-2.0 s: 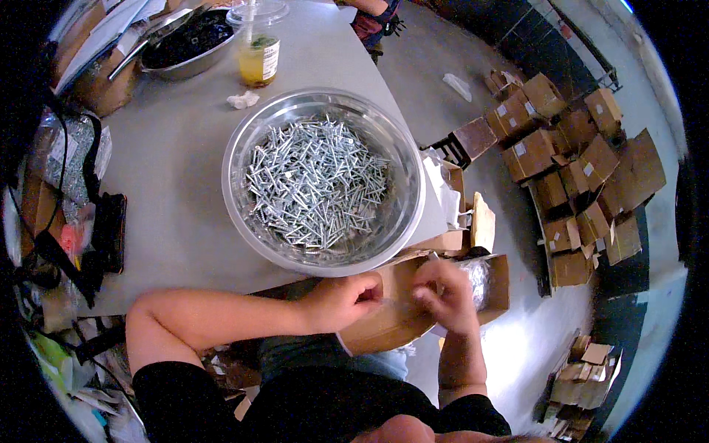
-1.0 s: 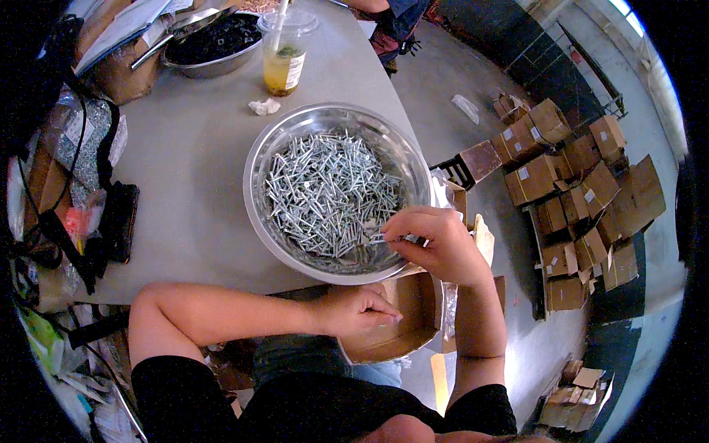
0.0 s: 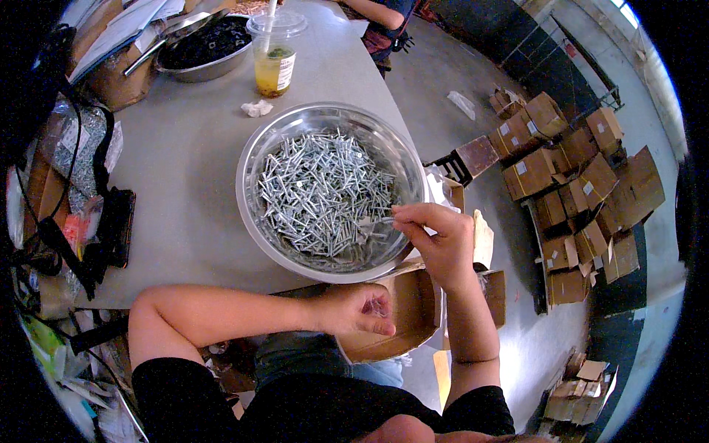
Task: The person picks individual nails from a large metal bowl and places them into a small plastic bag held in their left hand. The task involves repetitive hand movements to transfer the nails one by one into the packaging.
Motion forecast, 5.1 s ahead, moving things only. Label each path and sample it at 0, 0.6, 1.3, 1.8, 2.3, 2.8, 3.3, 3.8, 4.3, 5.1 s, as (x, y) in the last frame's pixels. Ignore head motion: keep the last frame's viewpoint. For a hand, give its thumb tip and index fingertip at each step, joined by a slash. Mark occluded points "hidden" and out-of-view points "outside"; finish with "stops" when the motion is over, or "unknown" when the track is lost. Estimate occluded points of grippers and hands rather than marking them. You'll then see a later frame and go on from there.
small clear plastic bag: (377, 309) (368, 310) (389, 304) (463, 309) hidden hidden hidden hidden hidden hidden
small clear plastic bag: hidden hidden hidden hidden hidden (385, 304) (367, 308) (377, 313) (385, 310) (386, 320)
silver nail: (382, 220) (369, 309) hidden hidden hidden hidden hidden hidden hidden hidden
left hand: (394, 335)/(384, 321) (390, 334)/(397, 305) (379, 306)/(380, 300) (381, 307)/(378, 302) (378, 309)/(378, 298) (384, 317)/(383, 301) (380, 313)/(378, 307) (389, 318)/(380, 311) (390, 310)/(394, 306) (392, 317)/(388, 318)
right hand: (399, 226)/(397, 213) (385, 318)/(381, 302) (389, 307)/(396, 299) (462, 304)/(465, 298) (363, 303)/(363, 290) (390, 320)/(392, 310) (380, 235)/(383, 223) (379, 226)/(380, 222) (407, 329)/(402, 319) (413, 322)/(413, 317)

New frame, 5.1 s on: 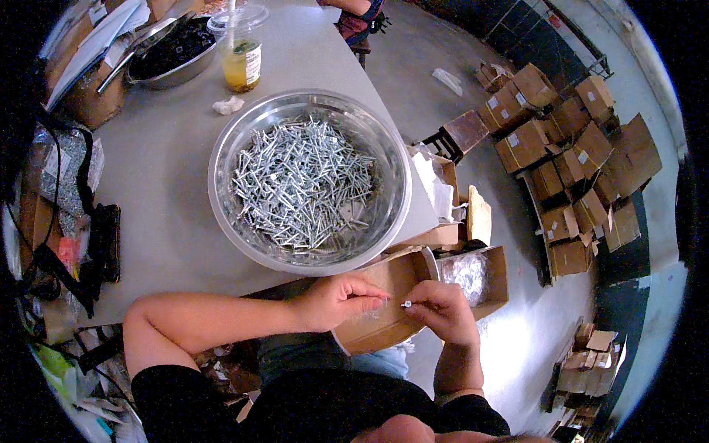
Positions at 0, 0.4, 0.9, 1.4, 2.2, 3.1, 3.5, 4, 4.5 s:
small clear plastic bag: (379, 309) (379, 307) (368, 302) (357, 306) hidden (387, 314) hidden hidden hidden
silver nail: (405, 305) (397, 302) (379, 301) (358, 304) hidden (387, 312) hidden hidden hidden
left hand: (385, 306)/(381, 307) (380, 313)/(371, 313) (380, 319)/(370, 307) (373, 322)/(365, 307) (380, 347)/(378, 311) (375, 308)/(374, 301) (371, 299)/(374, 281) (371, 303)/(377, 275) (377, 298)/(377, 283)
right hand: (408, 309)/(408, 304) (403, 307)/(405, 301) (395, 307)/(394, 298) (375, 322)/(367, 308) (373, 325)/(368, 308) (404, 305)/(404, 300) (393, 293)/(396, 279) (377, 300)/(384, 294) (389, 296)/(397, 291)

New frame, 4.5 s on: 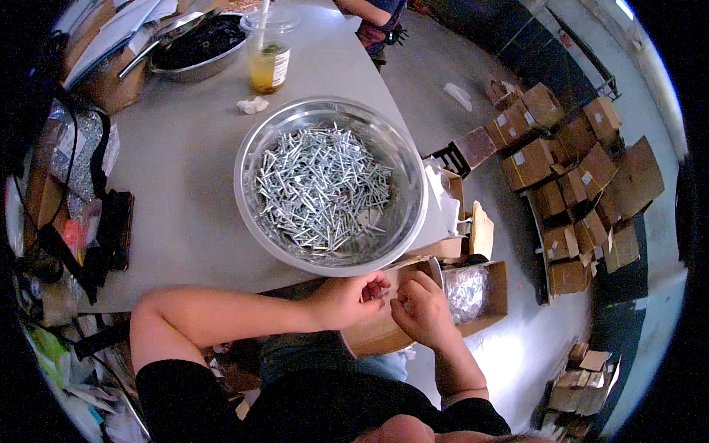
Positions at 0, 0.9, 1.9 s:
small clear plastic bag: (389, 295) (385, 315) (381, 305)
left hand: (385, 303)/(386, 288) (393, 321)/(380, 316) (389, 302)/(382, 303)
right hand: (396, 301)/(405, 296) (366, 214)/(359, 204) (395, 322)/(399, 312)

